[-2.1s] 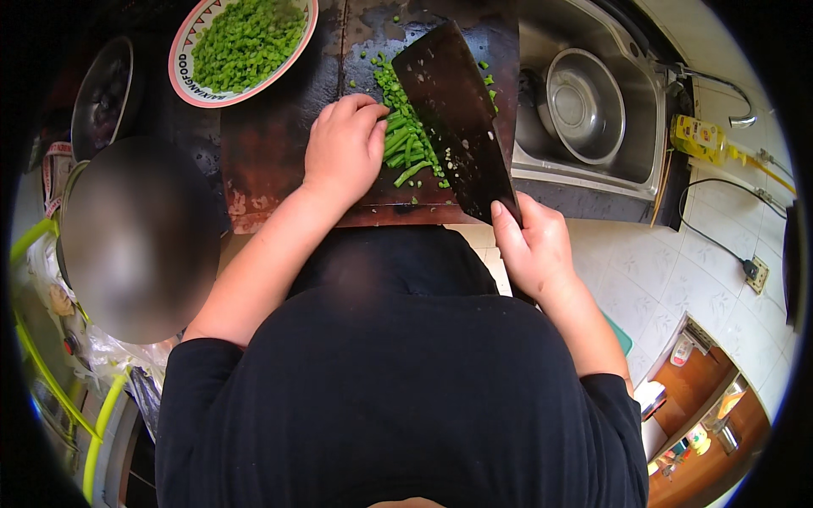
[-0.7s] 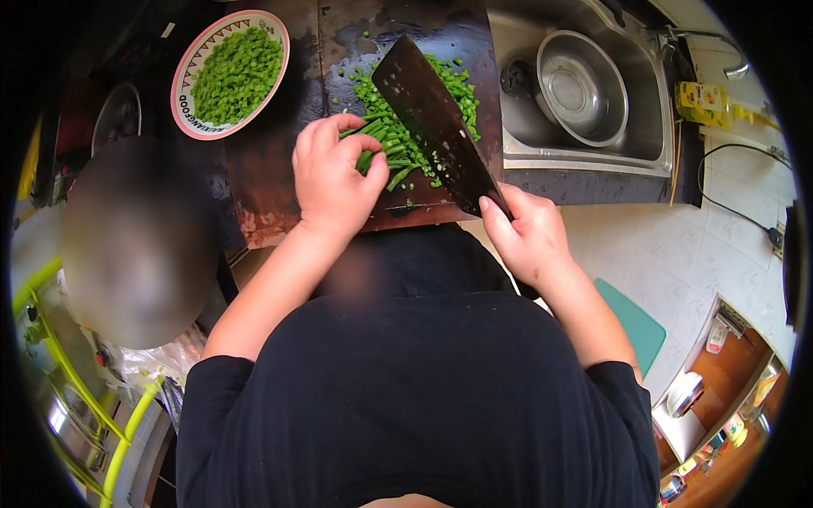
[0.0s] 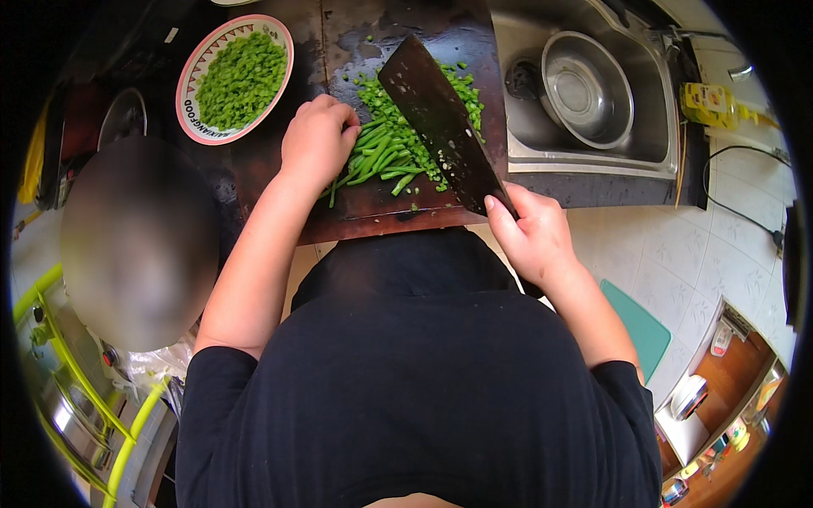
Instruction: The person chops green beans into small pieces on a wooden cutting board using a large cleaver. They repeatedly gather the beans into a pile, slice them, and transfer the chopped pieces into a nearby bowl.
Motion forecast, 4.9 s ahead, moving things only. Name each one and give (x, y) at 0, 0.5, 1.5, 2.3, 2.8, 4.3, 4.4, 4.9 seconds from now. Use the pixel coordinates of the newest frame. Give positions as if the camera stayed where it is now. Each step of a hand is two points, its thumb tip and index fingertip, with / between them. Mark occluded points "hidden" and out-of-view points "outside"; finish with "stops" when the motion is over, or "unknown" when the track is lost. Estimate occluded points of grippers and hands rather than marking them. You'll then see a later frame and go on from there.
large dark cleaver: (440, 121) (429, 123) (401, 123) (412, 132) (422, 118) (393, 117) (397, 114) (410, 137)
left hand: (351, 130)/(348, 126) (375, 145)/(368, 125) (401, 171)/(392, 141) (391, 159)/(385, 144) (395, 160)/(385, 150) (388, 157)/(381, 146) stops
right hand: (488, 203)/(484, 188) (479, 205)/(476, 188) (441, 188)/(450, 190) (456, 206)/(462, 201) (462, 197)/(464, 185) (434, 180)/(446, 186) (437, 178)/(448, 183) (457, 209)/(467, 213)

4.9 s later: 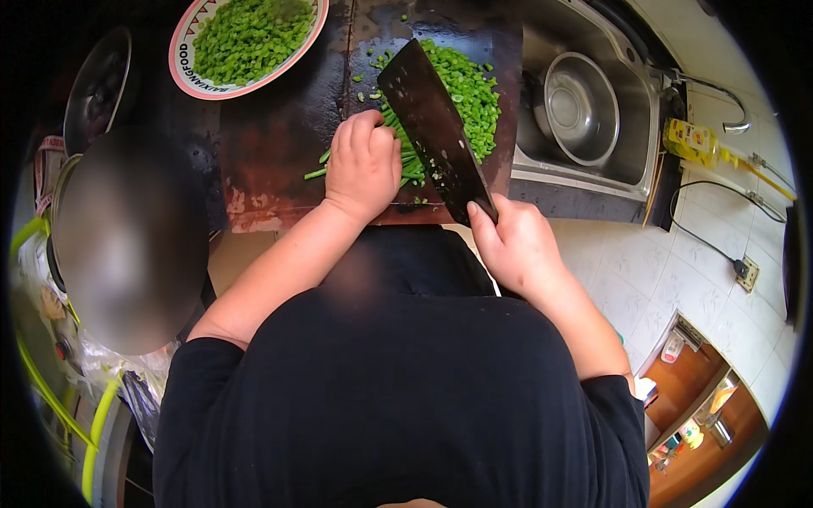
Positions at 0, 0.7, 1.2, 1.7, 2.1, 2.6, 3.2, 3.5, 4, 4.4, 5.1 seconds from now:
large dark cleaver: (432, 127) (432, 124) (414, 105) (431, 134) (411, 109) (425, 128) (428, 108) (424, 107) (419, 105) (426, 125) (427, 145)
left hand: (392, 143)/(391, 130) (387, 141)/(386, 128) (389, 142)/(385, 129) (384, 150)/(381, 133) (385, 150)/(385, 138) (378, 153)/(384, 136) (371, 164)/(386, 138) (384, 173)/(386, 161) (374, 150)/(373, 130) (391, 169)/(383, 134) (388, 165)/(385, 140)
right hand: (472, 208)/(476, 212) (469, 210)/(473, 208) (443, 177)/(452, 187) (468, 216)/(471, 216) (438, 181)/(446, 191) (459, 210)/(465, 212) (453, 166)/(452, 175) (449, 167)/(450, 174) (447, 166)/(448, 173) (466, 214)/(468, 205) (465, 229)/(466, 215)

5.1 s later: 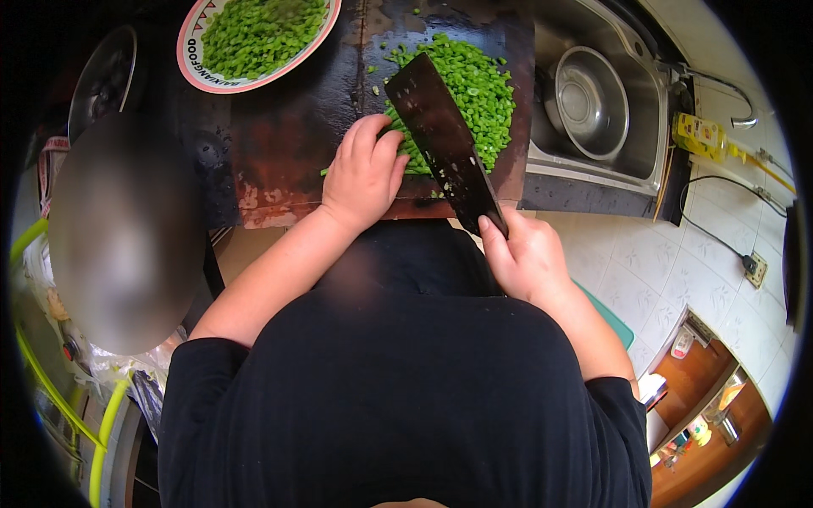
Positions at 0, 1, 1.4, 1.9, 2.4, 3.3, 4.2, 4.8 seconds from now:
large dark cleaver: (442, 140) (431, 132) (439, 112) (418, 117) (422, 124) (414, 124) (417, 106) (410, 105)
left hand: (403, 159)/(400, 135) (393, 152)/(395, 137) (394, 154)/(396, 136) (390, 150)/(393, 131) stops
right hand: (482, 224)/(482, 210) (468, 215)/(471, 211) (466, 190)/(467, 187) (452, 191)/(458, 194) (464, 208)/(465, 199) (450, 195)/(455, 191) (456, 183)/(458, 181) (451, 177)/(454, 180)

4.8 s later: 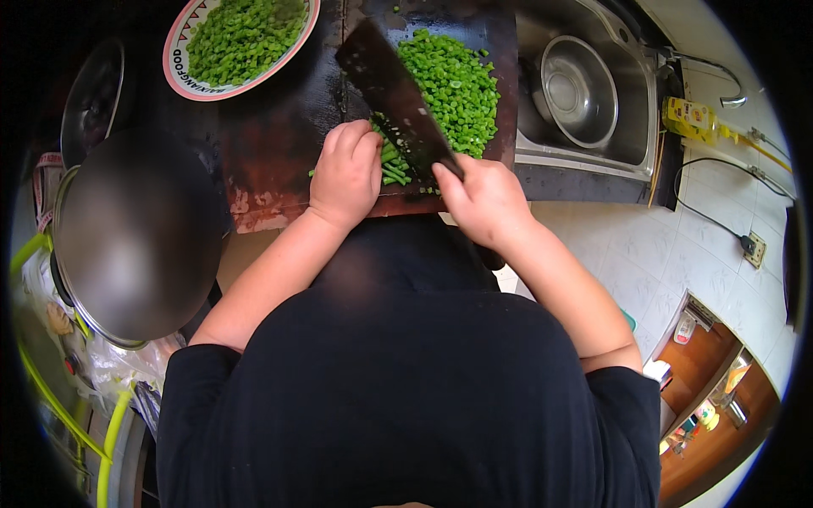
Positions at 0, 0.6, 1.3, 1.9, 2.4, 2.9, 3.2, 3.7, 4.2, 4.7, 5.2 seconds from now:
large dark cleaver: (395, 100) (384, 105) (427, 89) (476, 80) (518, 90) (493, 87) (467, 89) (441, 111) (419, 128) (426, 114) (400, 131)
bunch of green beans: (389, 156) (390, 161) (390, 152) (390, 145) (379, 148) (368, 151) (372, 146) (384, 145) stops
left hand: (375, 149)/(379, 135) (378, 153)/(379, 136) (396, 171)/(396, 143) (398, 137)/(397, 126) (403, 158)/(403, 153) (357, 159)/(349, 147) (375, 161)/(359, 131) (387, 159)/(381, 129) (383, 165)/(388, 152) (383, 164)/(390, 140) (377, 162)/(375, 136)
right hand: (439, 169)/(443, 173) (425, 170)/(436, 180) (467, 140)/(475, 150) (509, 149)/(506, 153) (548, 160)/(542, 170) (534, 157)/(524, 160) (513, 172)/(504, 165) (481, 190)/(477, 179) (458, 196)/(459, 195) (463, 189)/(462, 181) (450, 200)/(450, 186)

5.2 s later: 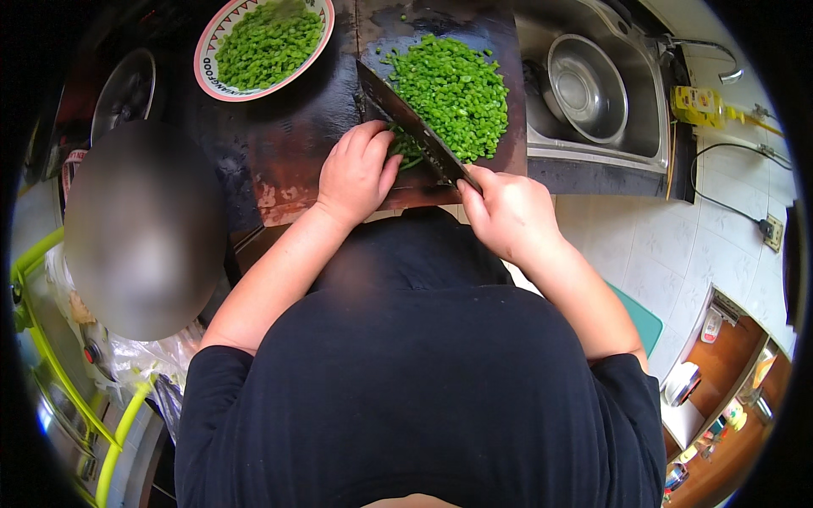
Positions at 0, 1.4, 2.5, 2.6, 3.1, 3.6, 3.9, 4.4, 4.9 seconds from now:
large dark cleaver: (413, 126) (429, 104) (409, 113) (405, 111) (410, 118) (425, 113) (415, 123) (434, 104) (400, 108)
right hand: (463, 186)/(463, 175) (464, 164)/(468, 164) (445, 172)/(454, 176) (441, 169)/(451, 173) (449, 178)/(458, 182) (471, 191)/(475, 186) (460, 188)/(463, 185) (469, 166)/(475, 171) (441, 165)/(450, 170)

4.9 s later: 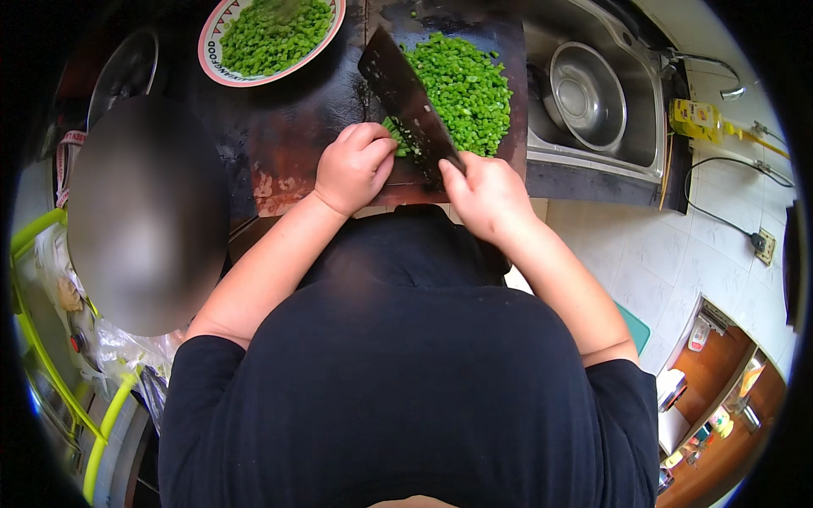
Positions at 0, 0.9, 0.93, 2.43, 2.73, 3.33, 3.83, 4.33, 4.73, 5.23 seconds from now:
large dark cleaver: (406, 104) (411, 116) (412, 117) (439, 100) (422, 112) (418, 117) (431, 104) (404, 109) (405, 121) (417, 109)
right hand: (444, 164)/(451, 169) (453, 179)/(460, 183) (450, 177)/(458, 182) (475, 168)/(478, 169) (464, 178)/(468, 179) (463, 184)/(469, 185) (465, 174)/(470, 173) (444, 171)/(453, 176) (452, 185)/(460, 187) (459, 177)/(465, 178)

